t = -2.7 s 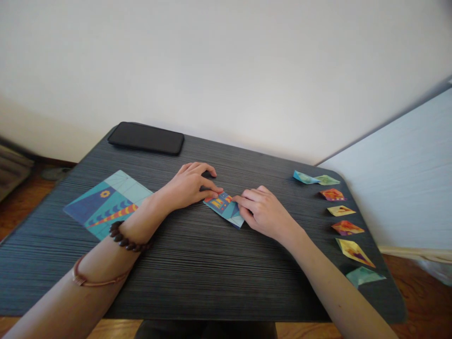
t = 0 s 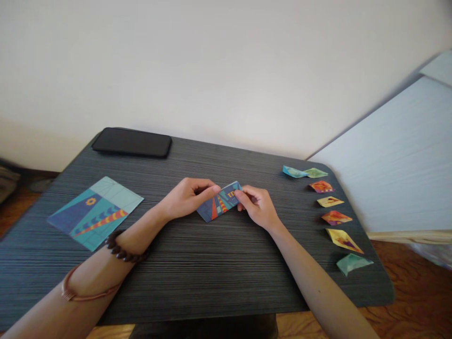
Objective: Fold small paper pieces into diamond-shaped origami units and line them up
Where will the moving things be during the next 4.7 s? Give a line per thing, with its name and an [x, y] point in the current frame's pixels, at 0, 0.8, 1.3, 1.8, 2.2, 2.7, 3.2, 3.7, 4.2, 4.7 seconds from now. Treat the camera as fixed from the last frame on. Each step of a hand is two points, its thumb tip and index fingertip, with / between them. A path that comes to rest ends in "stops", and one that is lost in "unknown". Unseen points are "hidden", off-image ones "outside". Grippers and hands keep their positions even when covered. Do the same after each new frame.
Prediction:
blue patterned folded origami paper: [220, 202] [223, 195] [223, 194] [229, 191] [227, 195] [223, 205] [220, 207] stops
left hand: [220, 190]/[220, 199] [218, 189]/[222, 181] [220, 189]/[221, 192] [219, 186]/[221, 182] [219, 189]/[220, 186] [218, 193]/[218, 195] [219, 201]/[221, 200] [218, 199]/[222, 198] stops
right hand: [236, 195]/[233, 202] [240, 197]/[230, 194] [241, 191]/[238, 199] [254, 193]/[239, 187] [240, 193]/[243, 173] [235, 193]/[232, 195] [234, 202]/[231, 194] [238, 211]/[225, 201] stops

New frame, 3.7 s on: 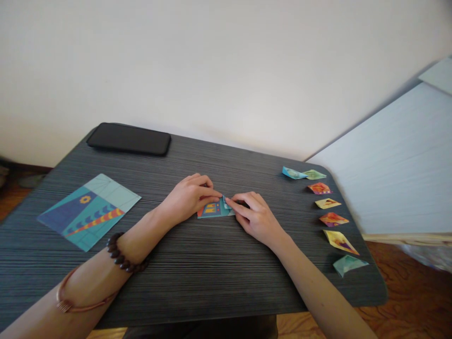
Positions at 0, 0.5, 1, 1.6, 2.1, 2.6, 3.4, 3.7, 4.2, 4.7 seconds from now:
left hand: [218, 199]/[221, 197] [217, 199]/[223, 195] [216, 198]/[223, 198] [223, 202]/[220, 198] [225, 208]/[219, 199] [225, 207]/[219, 198] [226, 207]/[220, 198] [225, 207]/[217, 199] [225, 207]/[220, 197] [224, 203]/[220, 199]
right hand: [238, 211]/[225, 200] [237, 212]/[224, 203] [237, 213]/[224, 203] [239, 215]/[226, 205] [233, 202]/[225, 197] [235, 210]/[228, 200] [241, 209]/[232, 202] [235, 213]/[231, 211] [240, 217]/[237, 215] [246, 219]/[243, 219]

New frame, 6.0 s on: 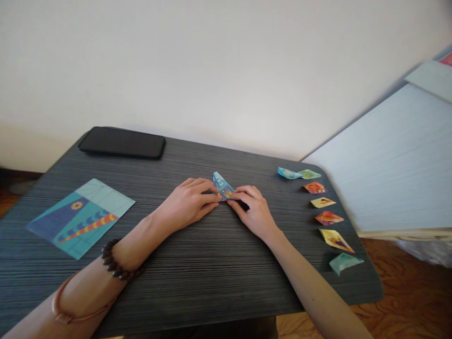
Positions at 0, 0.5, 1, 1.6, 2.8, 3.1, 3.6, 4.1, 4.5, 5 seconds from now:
blue patterned folded origami paper: [222, 188] [223, 187] [222, 192] [220, 192] [220, 193] [221, 195] [221, 195] [221, 195] [222, 195] [223, 199]
left hand: [218, 204]/[222, 201] [216, 205]/[225, 199] [220, 210]/[221, 210] [219, 214]/[227, 206] [220, 214]/[224, 208] [220, 213]/[224, 208] [220, 215]/[224, 208] [220, 215]/[225, 208] [221, 215]/[221, 210] [218, 202]/[222, 196]
right hand: [231, 202]/[229, 199] [232, 195]/[235, 196] [233, 197]/[238, 198] [233, 196]/[238, 197] [233, 195]/[238, 194] [238, 194]/[239, 189] [238, 194]/[239, 186] [236, 194]/[238, 185] [229, 200]/[236, 186] [233, 196]/[232, 191]

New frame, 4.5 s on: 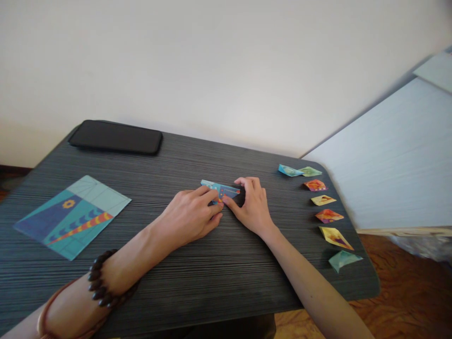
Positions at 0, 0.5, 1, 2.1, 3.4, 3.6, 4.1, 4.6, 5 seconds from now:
blue patterned folded origami paper: [221, 192] [222, 196] [221, 198] [222, 202] stops
left hand: [221, 213]/[221, 208] [217, 200]/[221, 194] [215, 198]/[218, 185] [213, 197]/[215, 198] [212, 205]/[213, 205] [211, 205]/[212, 206] [207, 205]/[215, 203] [214, 200]/[214, 198] [216, 191]/[219, 188]
right hand: [228, 197]/[236, 184] [233, 194]/[232, 188] [227, 200]/[230, 190] [230, 199]/[228, 195] [227, 195]/[229, 192] [237, 194]/[231, 189] [232, 197]/[230, 188] [226, 202]/[227, 199] [231, 199]/[227, 198]

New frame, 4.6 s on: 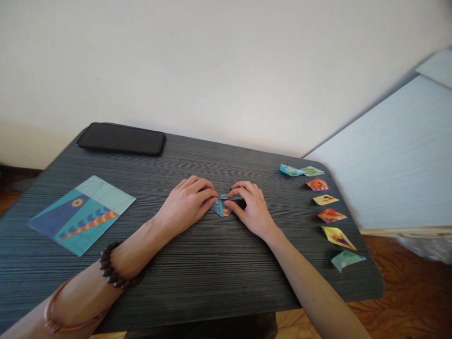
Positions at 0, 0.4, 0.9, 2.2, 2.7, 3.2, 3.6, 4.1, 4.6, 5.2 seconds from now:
blue patterned folded origami paper: [222, 204] [221, 202] [220, 200] [221, 205] [222, 197] [222, 191] stops
left hand: [216, 199]/[216, 198] [218, 190]/[221, 188] [220, 199]/[223, 191] [213, 203]/[223, 189] [212, 191]/[215, 188] [207, 196]/[215, 197] [209, 198]/[212, 198] [205, 197]/[212, 196] [210, 197]/[209, 195] [211, 193]/[205, 193]
right hand: [228, 202]/[229, 198] [232, 198]/[229, 197] [232, 202]/[230, 200] [230, 199]/[230, 197] [230, 203]/[231, 198] [236, 200]/[229, 199] [237, 203]/[234, 200] [236, 200]/[236, 200] [230, 195]/[229, 198] [233, 193]/[229, 192]

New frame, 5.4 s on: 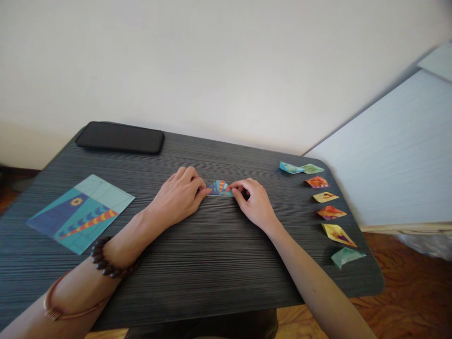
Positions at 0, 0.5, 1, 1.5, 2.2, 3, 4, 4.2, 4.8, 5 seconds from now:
left hand: [210, 191]/[202, 191] [207, 191]/[199, 190] [204, 190]/[215, 191] [194, 192]/[225, 196] [197, 191]/[218, 197] [198, 192]/[218, 198] [213, 190]/[210, 184] [205, 187]/[210, 183] [216, 194]/[215, 179] [212, 190]/[209, 183]

